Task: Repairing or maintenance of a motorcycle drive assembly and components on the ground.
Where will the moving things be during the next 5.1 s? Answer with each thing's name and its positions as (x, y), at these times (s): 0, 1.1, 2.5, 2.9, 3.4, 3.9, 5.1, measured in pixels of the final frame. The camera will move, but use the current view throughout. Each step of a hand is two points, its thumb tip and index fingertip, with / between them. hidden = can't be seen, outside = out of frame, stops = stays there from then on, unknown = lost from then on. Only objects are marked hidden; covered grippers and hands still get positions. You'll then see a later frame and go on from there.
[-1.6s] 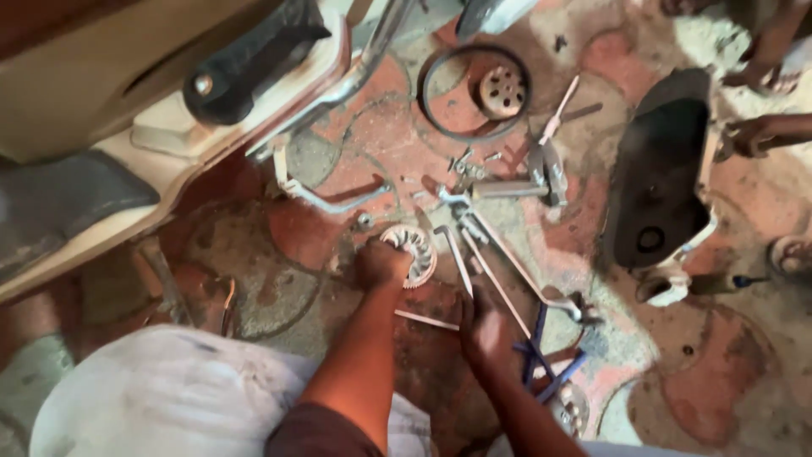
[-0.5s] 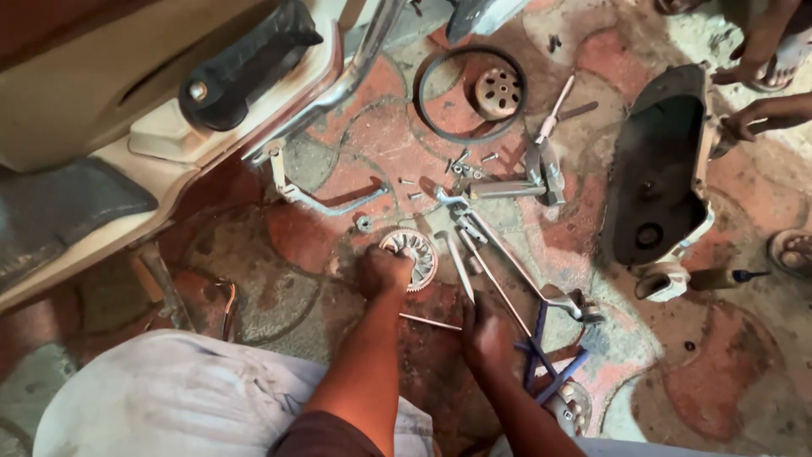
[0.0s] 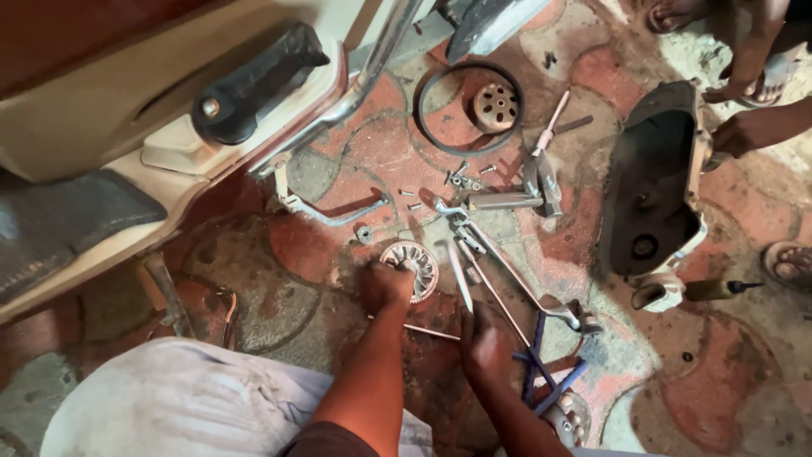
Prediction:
finned silver pulley plate with toothed rim: (409, 270) (409, 271) (407, 275) (407, 273) (406, 271) (445, 256) outside
L-shaped steel rod: (462, 282) (459, 287) (459, 289) (460, 285) (474, 287) (494, 423) (494, 423)
left hand: (405, 267)/(392, 273) (406, 270)/(390, 269) (406, 273)/(389, 270) (406, 271)/(389, 269) (405, 265)/(384, 265) (445, 248)/(437, 224) outside/(611, 450)
right hand: (465, 312)/(470, 305) (464, 312)/(467, 305) (461, 314)/(463, 306) (461, 316)/(464, 307) (473, 314)/(475, 314) (520, 264)/(502, 256) outside

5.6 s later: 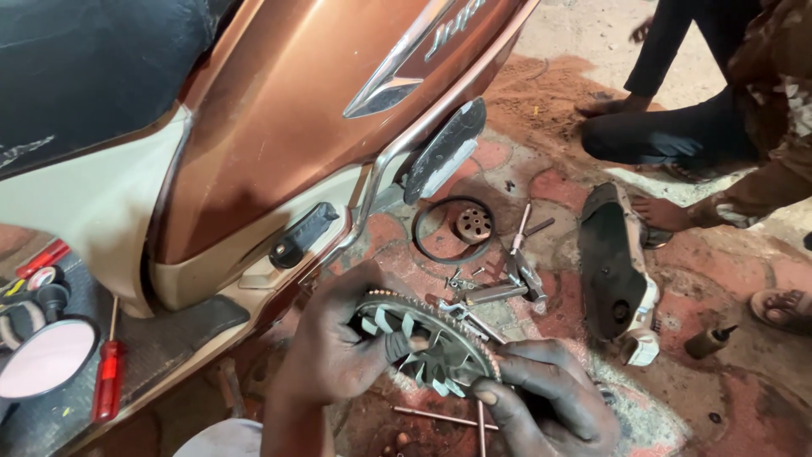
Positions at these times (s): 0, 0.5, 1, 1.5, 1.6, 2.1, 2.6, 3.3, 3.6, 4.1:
finned silver pulley plate with toothed rim: (426, 340) (443, 349) (439, 355) (449, 292) (472, 304) (475, 353) (442, 354) (530, 311) (537, 320) (537, 320)
left hand: (412, 336)/(403, 311) (446, 335)/(427, 273) (448, 338)/(445, 289) (438, 277)/(417, 256) (444, 303)/(434, 287) (443, 335)/(452, 339) (447, 374)/(422, 350) (442, 335)/(432, 321) (440, 313)/(422, 284) (386, 316)/(402, 305)
right hand: (482, 384)/(497, 363) (514, 324)/(496, 347) (500, 323)/(483, 339) (497, 320)/(477, 322) (517, 300)/(489, 299) (502, 307)/(480, 316) (437, 397)/(458, 326) (518, 329)/(549, 288) (454, 314)/(456, 306) (424, 386)/(416, 337)

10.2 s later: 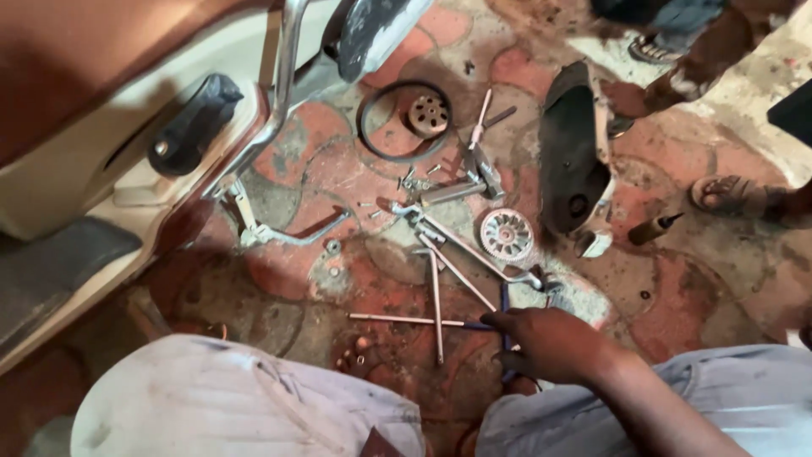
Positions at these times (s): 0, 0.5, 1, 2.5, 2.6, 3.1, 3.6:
right hand: (507, 359)/(474, 319) (503, 364)/(465, 328) (502, 376)/(465, 332) (480, 363)/(467, 356) (486, 363)/(470, 345) (484, 371)/(470, 351) (488, 375)/(469, 355)

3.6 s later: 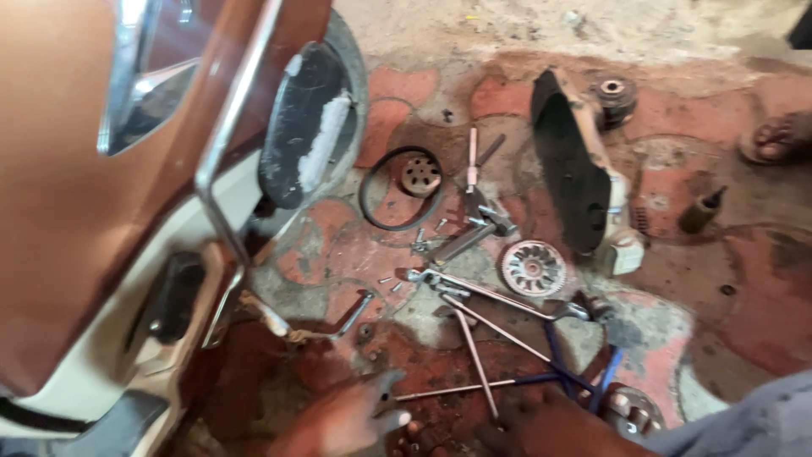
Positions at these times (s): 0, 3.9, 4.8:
left hand: (400, 418)/(390, 371) outside (279, 365)/(281, 366)
right hand: (511, 449)/(489, 426) (181, 392)/(171, 391) (230, 282)/(238, 269)

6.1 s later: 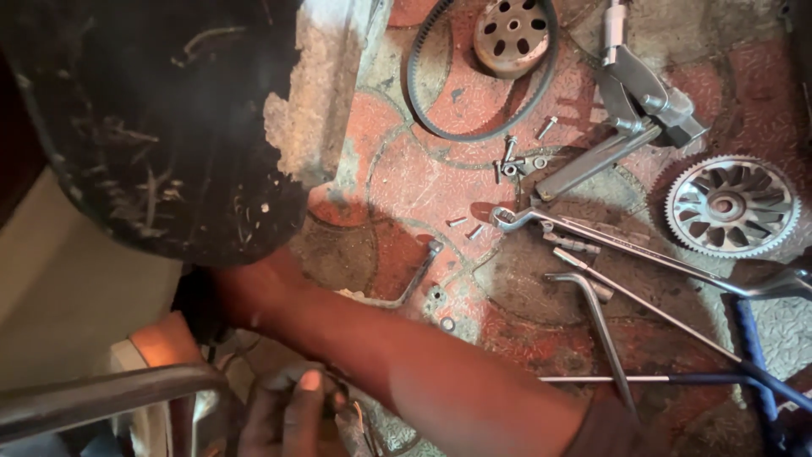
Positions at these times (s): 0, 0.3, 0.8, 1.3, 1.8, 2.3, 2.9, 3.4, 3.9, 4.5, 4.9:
round ribbed variator housing: hidden hidden hidden hidden hidden (300, 308) (490, 315) (485, 335) (485, 335) (485, 335) hidden
left hand: (312, 381)/(315, 376) (310, 378)/(313, 368) (341, 340)/(328, 323) (325, 303)/(296, 299) (276, 226)/(237, 247) (285, 240)/(297, 217) (464, 263)/(464, 263) (462, 284)/(467, 266) (474, 307)/(478, 286) (238, 255)/(204, 235) (231, 253)/(219, 223)
right hand: (194, 273)/(186, 235) (192, 287)/(184, 232) (184, 277)/(184, 237) (174, 237)/(152, 181) (284, 263)/(274, 203) (380, 226)/(328, 219) (492, 240)/(501, 228) (515, 97)/(525, 82) (485, 236)/(480, 227) (404, 280)/(397, 260) (252, 219)/(238, 208)

